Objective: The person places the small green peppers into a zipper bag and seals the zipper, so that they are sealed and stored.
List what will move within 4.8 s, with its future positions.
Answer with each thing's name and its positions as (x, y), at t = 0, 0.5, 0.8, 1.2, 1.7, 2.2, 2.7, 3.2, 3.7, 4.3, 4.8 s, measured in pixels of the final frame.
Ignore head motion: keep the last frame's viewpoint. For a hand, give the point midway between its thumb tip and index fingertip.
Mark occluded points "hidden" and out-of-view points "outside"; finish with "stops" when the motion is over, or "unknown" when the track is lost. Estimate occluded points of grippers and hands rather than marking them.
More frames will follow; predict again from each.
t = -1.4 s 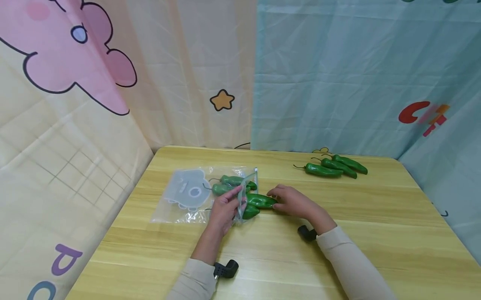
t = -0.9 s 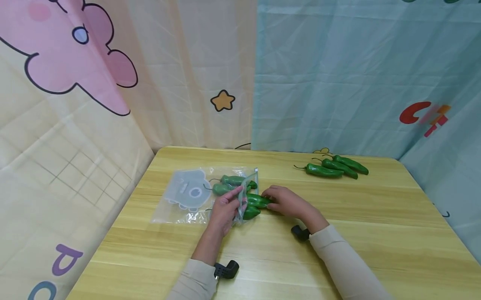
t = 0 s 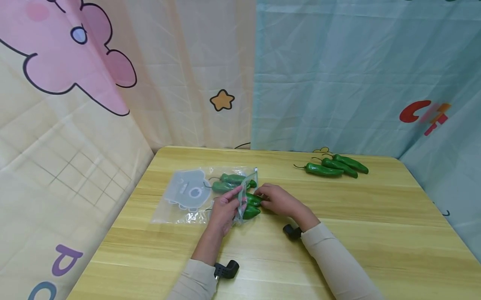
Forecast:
small green pepper: (249, 199) (248, 199) (248, 200) (243, 198) (236, 198) stops
right hand: (256, 201) (258, 200) (258, 200) (255, 200) (253, 200) (260, 197) (285, 183) (310, 173) (318, 171) stops

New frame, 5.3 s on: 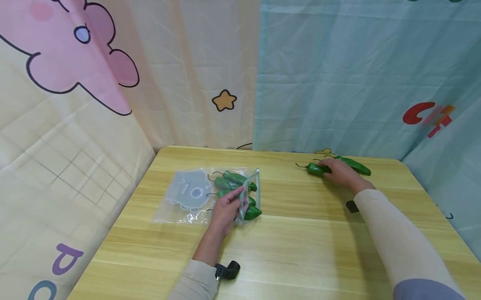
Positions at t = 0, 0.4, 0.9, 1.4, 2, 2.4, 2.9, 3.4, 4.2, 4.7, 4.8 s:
small green pepper: (324, 172) (321, 169) (313, 176) (302, 182) (283, 189) (275, 193) (262, 193) (260, 193) (260, 192) (253, 190) (252, 190)
right hand: (320, 169) (318, 168) (309, 173) (298, 180) (280, 188) (270, 192) (258, 192) (261, 191) (268, 192) (260, 191) (258, 191)

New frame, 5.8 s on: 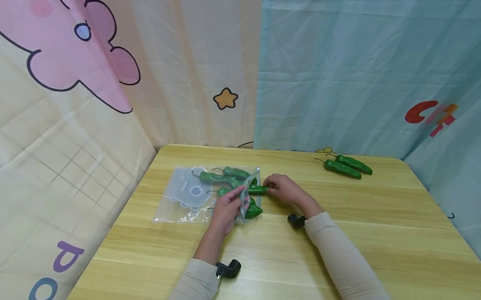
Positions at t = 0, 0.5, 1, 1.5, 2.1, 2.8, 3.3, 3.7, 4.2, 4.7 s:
small green pepper: (251, 189) (246, 187) (242, 186) (240, 185) (238, 185) stops
right hand: (264, 190) (260, 188) (254, 188) (258, 187) (254, 187) (272, 177) (303, 168) (328, 167) (340, 165) (338, 166)

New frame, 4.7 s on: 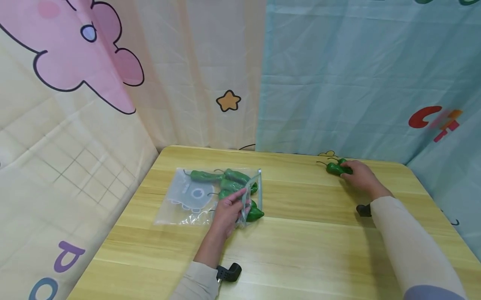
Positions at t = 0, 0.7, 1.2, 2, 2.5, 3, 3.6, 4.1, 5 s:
small green pepper: (344, 172) (344, 171) (343, 172) (332, 175) (324, 179) (312, 183) (300, 187) (291, 192) (274, 198)
right hand: (341, 170) (341, 169) (340, 170) (329, 172) (322, 177) (310, 182) (297, 188) (288, 192) (269, 197)

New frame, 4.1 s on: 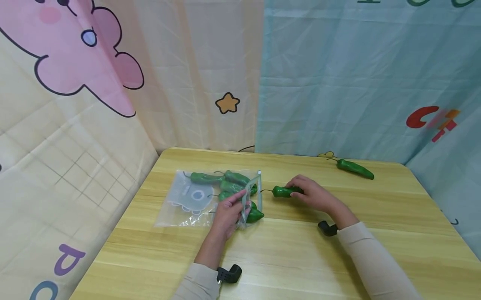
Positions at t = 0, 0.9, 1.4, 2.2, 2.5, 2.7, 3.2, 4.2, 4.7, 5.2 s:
small green pepper: (290, 193) (273, 199) (269, 198) (269, 199) (269, 199) (269, 198) (264, 197) (256, 195) stops
right hand: (288, 193) (269, 198) (264, 197) (267, 198) (272, 200) (273, 200) (267, 199) (258, 196) (254, 196) (261, 197)

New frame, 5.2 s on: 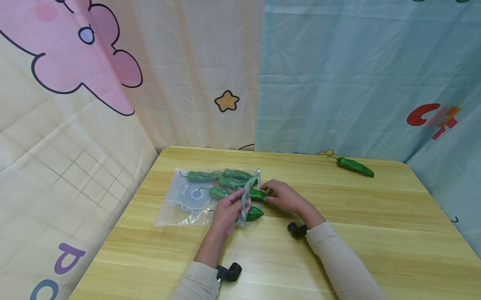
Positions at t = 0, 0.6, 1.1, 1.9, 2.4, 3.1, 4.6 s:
small green pepper: (254, 194) (254, 195) (250, 193) (245, 192) (244, 192) (244, 192) (239, 193)
right hand: (261, 195) (263, 197) (259, 195) (253, 194) (256, 194) (256, 195) (290, 183)

